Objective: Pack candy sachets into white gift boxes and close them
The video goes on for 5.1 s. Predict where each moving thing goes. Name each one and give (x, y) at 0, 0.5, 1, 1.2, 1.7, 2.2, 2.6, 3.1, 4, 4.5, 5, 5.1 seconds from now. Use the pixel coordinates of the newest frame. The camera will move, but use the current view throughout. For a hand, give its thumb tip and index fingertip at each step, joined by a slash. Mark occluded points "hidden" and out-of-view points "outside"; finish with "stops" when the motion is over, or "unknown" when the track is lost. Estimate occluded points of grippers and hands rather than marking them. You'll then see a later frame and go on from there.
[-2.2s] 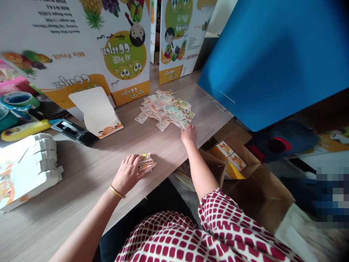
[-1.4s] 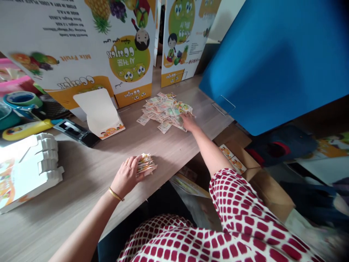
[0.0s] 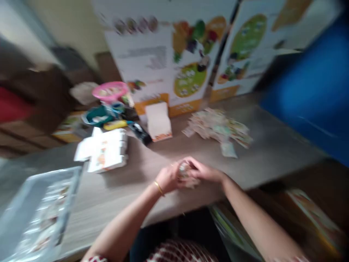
white gift box with orange print: (159, 124) (159, 124) (159, 124) (159, 124) (171, 138) (168, 140) (164, 141) (161, 129) stops
stack of candy sachets: (187, 175) (188, 178) (188, 181) (183, 184) (160, 135) (164, 147) (163, 145) (161, 134) stops
stack of candy sachets: hidden hidden hidden hidden hidden hidden hidden hidden (177, 168) (180, 157) (173, 160) (173, 161)
left hand: (188, 183)/(183, 162) (185, 179)/(184, 165) (193, 191)/(185, 173) (185, 192)/(180, 173) (164, 141)/(157, 134) (160, 138)/(158, 133) (166, 157)/(168, 152) (171, 147)/(171, 141) (177, 167)/(172, 162) (176, 157)/(177, 156) (174, 158)/(173, 157) (174, 158)/(173, 157)

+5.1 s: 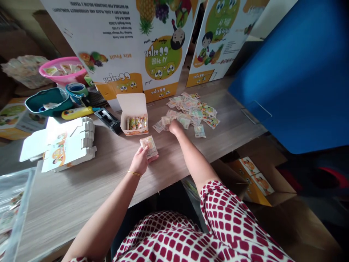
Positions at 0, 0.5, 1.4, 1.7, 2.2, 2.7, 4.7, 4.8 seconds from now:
stack of candy sachets: (149, 148) (149, 146) (148, 148) (161, 150) (165, 148) stops
left hand: (150, 145)/(150, 145) (150, 145)/(152, 143) (149, 148)/(152, 149) (160, 153)/(161, 150) (166, 152)/(169, 150) (165, 151)/(167, 147) (166, 150)/(167, 143) (166, 150)/(168, 142)
right hand: (167, 125)/(170, 124) (152, 149)/(155, 150) (149, 163)/(147, 159) (183, 124)/(182, 119) (169, 139)/(168, 140) (170, 135)/(168, 135) unknown

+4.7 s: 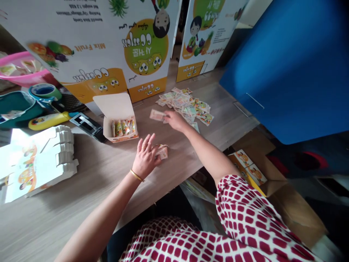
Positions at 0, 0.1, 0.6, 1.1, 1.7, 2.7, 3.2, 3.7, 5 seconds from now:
stack of candy sachets: (160, 152) (160, 153) (160, 152) (161, 153) (169, 160) stops
left hand: (159, 155)/(160, 147) (159, 155)/(161, 146) (159, 157)/(159, 145) (160, 158)/(160, 146) (169, 168)/(172, 155) (170, 169)/(170, 157) (170, 169)/(170, 154) (169, 168)/(168, 151) (167, 170)/(168, 156)

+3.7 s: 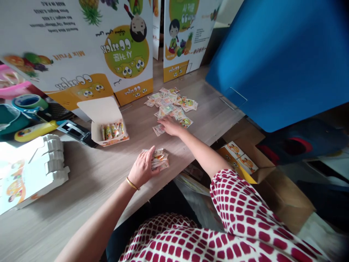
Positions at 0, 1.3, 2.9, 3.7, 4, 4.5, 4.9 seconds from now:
white gift box with orange print: (108, 124) (108, 124) (108, 124) (111, 125) (111, 124) (114, 146) (118, 171)
stack of candy sachets: (159, 159) (159, 159) (157, 163) (108, 123) (112, 126) (119, 149) (125, 174)
left hand: (160, 166)/(157, 149) (158, 168)/(158, 154) (161, 170)/(154, 152) (113, 128)/(98, 118) (122, 128)/(108, 120) (121, 161)/(106, 147) (132, 201)/(129, 178)
right hand: (163, 126)/(158, 123) (157, 142)/(158, 143) (160, 153)/(158, 146) (118, 116)/(115, 120) (121, 118)/(119, 122) (124, 130)/(126, 137) (134, 153)/(129, 149)

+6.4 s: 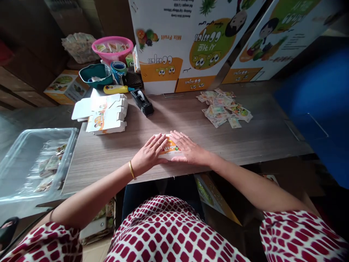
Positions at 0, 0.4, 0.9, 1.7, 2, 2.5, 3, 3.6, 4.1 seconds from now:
left hand: (169, 161)/(171, 138) (155, 160)/(159, 155) (162, 161)/(164, 143) (159, 156)/(156, 144) (155, 159)/(156, 156) (158, 157)/(165, 148) (165, 157)/(168, 140) (165, 156)/(169, 146) (166, 156)/(176, 146)
right hand: (171, 160)/(167, 137) (168, 152)/(163, 140) (168, 154)/(162, 147) (169, 152)/(168, 135) (172, 152)/(164, 143) (175, 160)/(170, 150) (177, 155)/(174, 144) (178, 158)/(171, 153) (180, 149)/(180, 138)

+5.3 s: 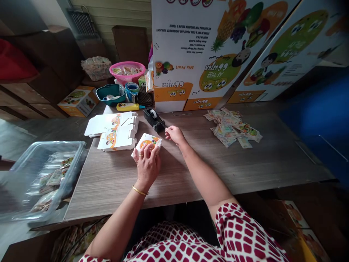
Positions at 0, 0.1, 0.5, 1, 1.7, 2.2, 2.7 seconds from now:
strip of clear tape: (165, 130) (164, 132) (158, 146) (158, 147) (153, 150) (157, 147) (157, 151)
left hand: (157, 156)/(160, 144) (157, 157)/(160, 147) (156, 157)/(152, 145) (149, 144)/(155, 149) (151, 151)/(154, 150) (143, 156)/(155, 148) (155, 163)/(157, 151)

